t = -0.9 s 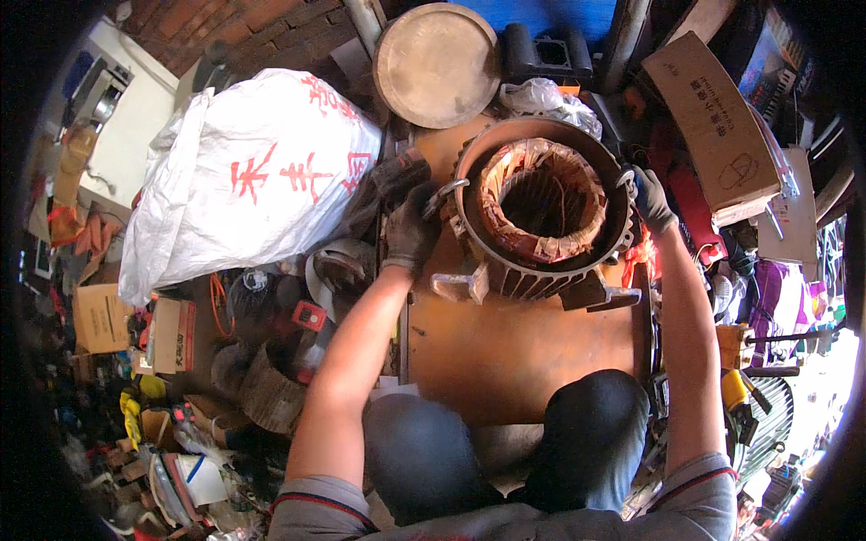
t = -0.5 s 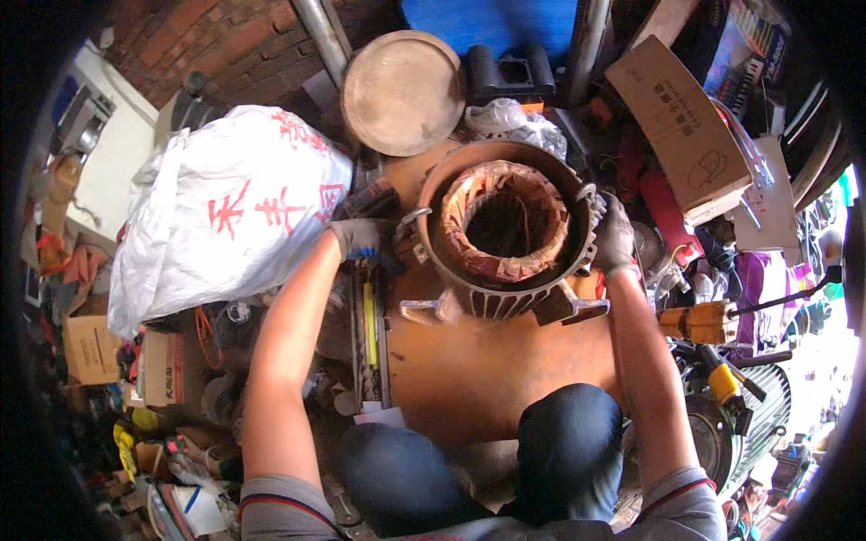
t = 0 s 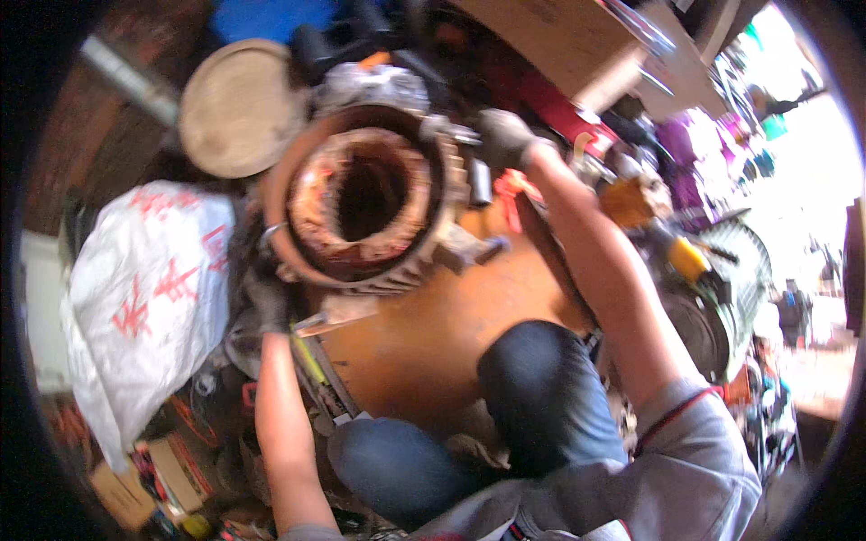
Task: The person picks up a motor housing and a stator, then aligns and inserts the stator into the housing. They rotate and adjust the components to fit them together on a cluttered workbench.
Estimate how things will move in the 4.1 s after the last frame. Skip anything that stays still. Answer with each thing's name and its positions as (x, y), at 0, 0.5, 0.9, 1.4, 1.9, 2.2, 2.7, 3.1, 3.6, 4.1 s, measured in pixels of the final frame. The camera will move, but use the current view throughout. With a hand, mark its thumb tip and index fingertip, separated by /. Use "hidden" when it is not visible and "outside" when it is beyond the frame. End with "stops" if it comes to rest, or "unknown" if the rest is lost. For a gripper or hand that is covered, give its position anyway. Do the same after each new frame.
left hand: (283, 258)/(274, 245) (266, 279)/(258, 260) (361, 458)/(350, 435) (507, 449)/(487, 431) (732, 342)/(710, 340) (755, 256)/(740, 249) (796, 147)/(794, 149) (812, 143)/(807, 141) (843, 261)/(842, 271) (827, 306)/(820, 326)
right hand: (473, 152)/(464, 140) (500, 274)/(502, 249) (644, 539)/(651, 515) outside unknown

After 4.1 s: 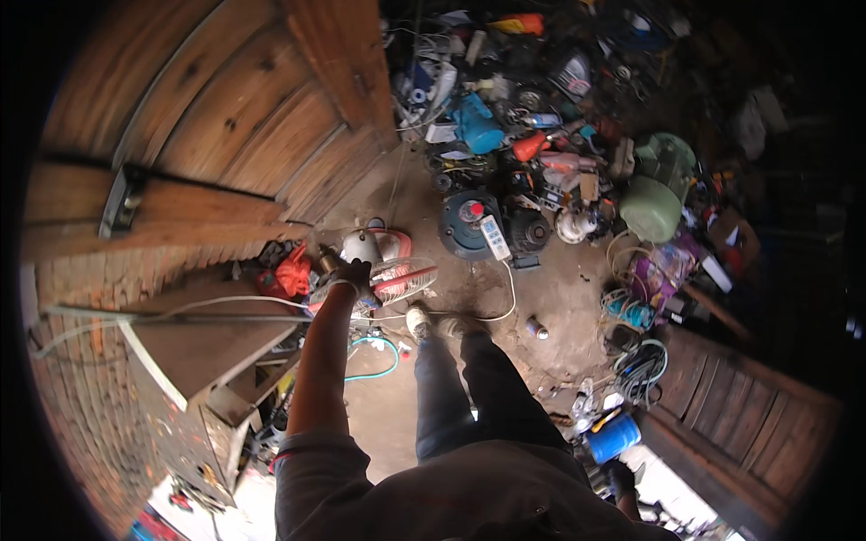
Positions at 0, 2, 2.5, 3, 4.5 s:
pink electric table fan: (382, 273) (687, 248) (672, 199) (644, 162) (571, 183)
left hand: (373, 302)/(361, 264) (769, 149)/(752, 153) (696, 130)/(681, 126) (649, 114)/(626, 119) (541, 165)/(536, 181)
right hand: (597, 470)/(598, 472) (585, 429)/(583, 428) (600, 420)/(598, 421) (638, 385)/(631, 386) (668, 349)/(661, 355)

